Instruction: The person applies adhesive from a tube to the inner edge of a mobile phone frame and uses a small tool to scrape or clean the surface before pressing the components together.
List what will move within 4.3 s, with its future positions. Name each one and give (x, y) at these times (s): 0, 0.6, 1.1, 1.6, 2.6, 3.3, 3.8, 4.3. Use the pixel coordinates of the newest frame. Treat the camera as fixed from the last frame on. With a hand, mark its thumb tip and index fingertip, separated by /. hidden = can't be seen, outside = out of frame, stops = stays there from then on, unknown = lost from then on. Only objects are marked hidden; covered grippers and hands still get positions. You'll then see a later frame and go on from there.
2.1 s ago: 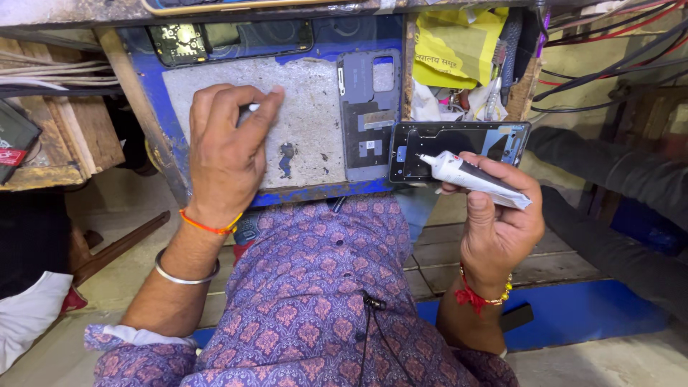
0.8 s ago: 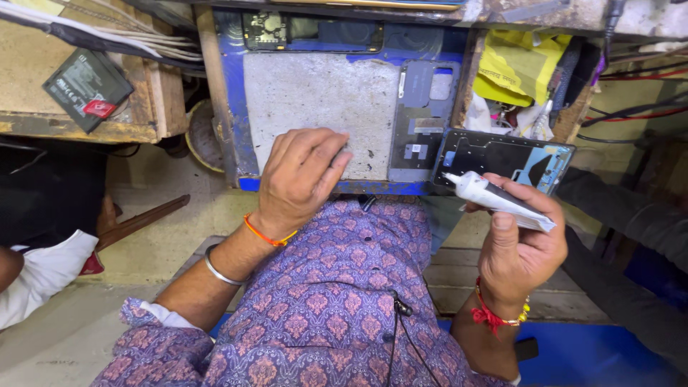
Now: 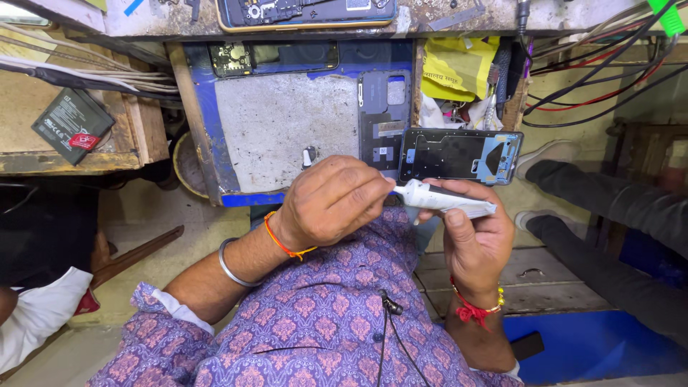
white and black adhesive tube: (445, 199) (459, 206) (434, 217) (404, 230) (429, 238) (454, 175) stops
left hand: (383, 192)/(384, 179) (313, 145)/(310, 139) (365, 196)/(365, 184) (360, 197)/(358, 187) (409, 270)/(418, 253) (406, 196)/(378, 115) stops
right hand: (453, 211)/(452, 184) (467, 220)/(473, 193) (433, 224)/(450, 204) (391, 254)/(410, 234) (430, 251)/(455, 227) (455, 180)/(473, 166) (450, 177)/(470, 165) (449, 176)/(469, 165)

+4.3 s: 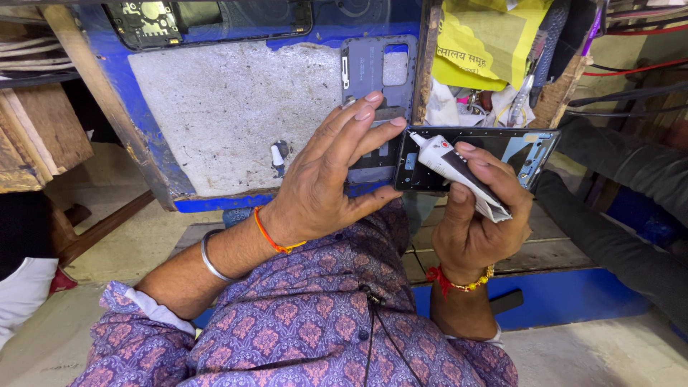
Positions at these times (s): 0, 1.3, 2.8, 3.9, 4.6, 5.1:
right hand: (459, 183)/(485, 166) (461, 178)/(484, 163) (458, 180)/(484, 167) (454, 186)/(475, 171) stops

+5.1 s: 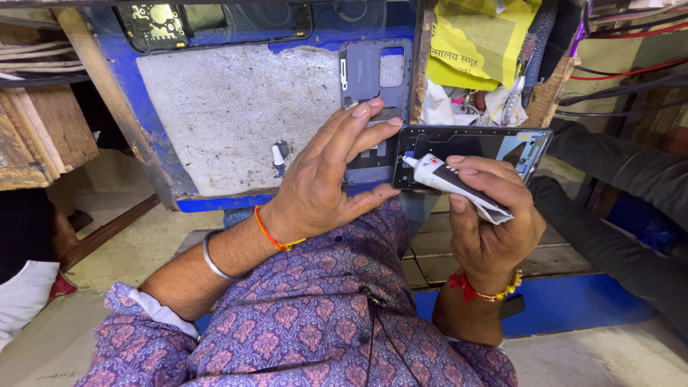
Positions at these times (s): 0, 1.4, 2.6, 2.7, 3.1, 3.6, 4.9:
white and black adhesive tube: (457, 185) (454, 187) (426, 325) (450, 311) (472, 196) (456, 188) (451, 189)
left hand: (398, 191)/(365, 107) (396, 189)/(361, 107) (395, 250)/(419, 237) (366, 182)/(359, 127) (395, 197)/(365, 126) (400, 187)/(377, 116) (399, 187)/(376, 115)
right hand: (448, 189)/(471, 174) (445, 189)/(471, 175) (457, 322)/(438, 295) (461, 326)/(444, 298) (461, 199)/(492, 186) (449, 188)/(476, 168) (443, 189)/(468, 170)

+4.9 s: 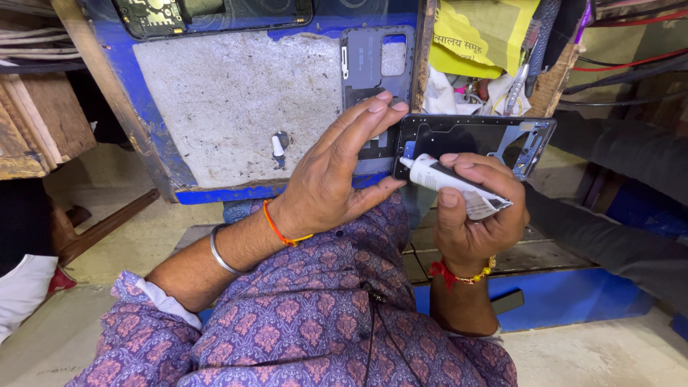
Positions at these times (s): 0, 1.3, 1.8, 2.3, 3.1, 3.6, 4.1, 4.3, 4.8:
white and black adhesive tube: (455, 185) (454, 189) (452, 191) (451, 191) (453, 192) (453, 195) (452, 195) (457, 198) (511, 207)
right hand: (447, 185)/(472, 166) (453, 187)/(470, 172) (452, 189)/(467, 174) (451, 190)/(467, 174) (451, 189)/(466, 174) (447, 191)/(462, 176) (448, 187)/(460, 176) (458, 193)/(476, 182) (506, 208)/(551, 199)

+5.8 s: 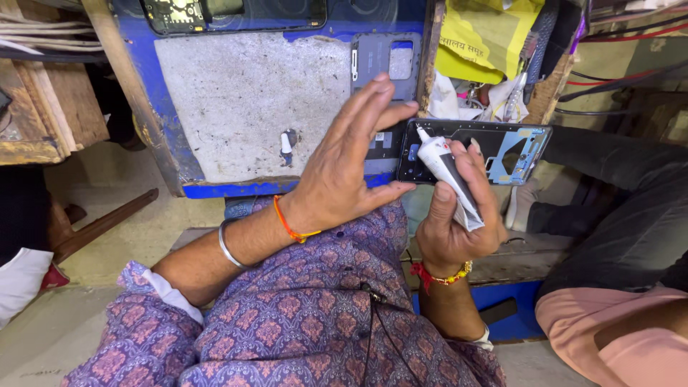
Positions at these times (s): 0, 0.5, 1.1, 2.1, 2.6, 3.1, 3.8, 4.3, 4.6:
white and black adhesive tube: (449, 178) (448, 176) (452, 177) (461, 176) (457, 176) (472, 178) (479, 178) (471, 180) (486, 181)
right hand: (446, 181)/(466, 156) (445, 175)/(463, 154) (450, 177)/(466, 155) (459, 175)/(474, 156) (455, 174)/(471, 155) (470, 176)/(487, 158) (477, 178)/(496, 162) (470, 177)/(486, 161) (486, 180)/(504, 163)

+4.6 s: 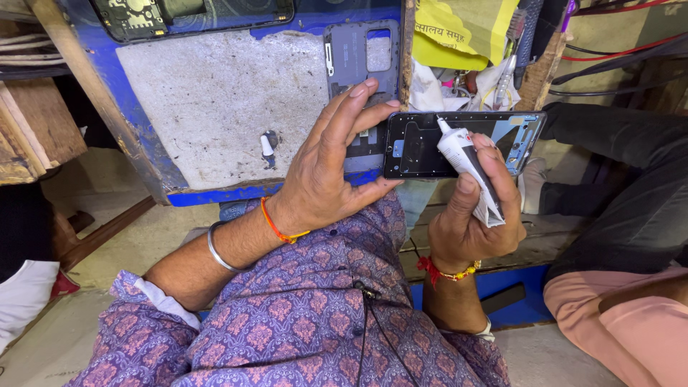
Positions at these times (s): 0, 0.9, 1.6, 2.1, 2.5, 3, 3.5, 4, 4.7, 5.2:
white and black adhesive tube: (470, 172) (467, 171) (482, 171) (487, 171) (481, 170) (491, 171) (497, 173) (506, 172) (500, 172) (508, 173)
right hand: (470, 171)/(488, 151) (469, 172)/(487, 152) (483, 172)/(503, 153) (488, 173)/(506, 152) (485, 170)/(504, 153) (492, 172)/(511, 154) (499, 173)/(521, 155) (505, 174)/(527, 156) (501, 174)/(521, 157) (510, 175)/(531, 156)

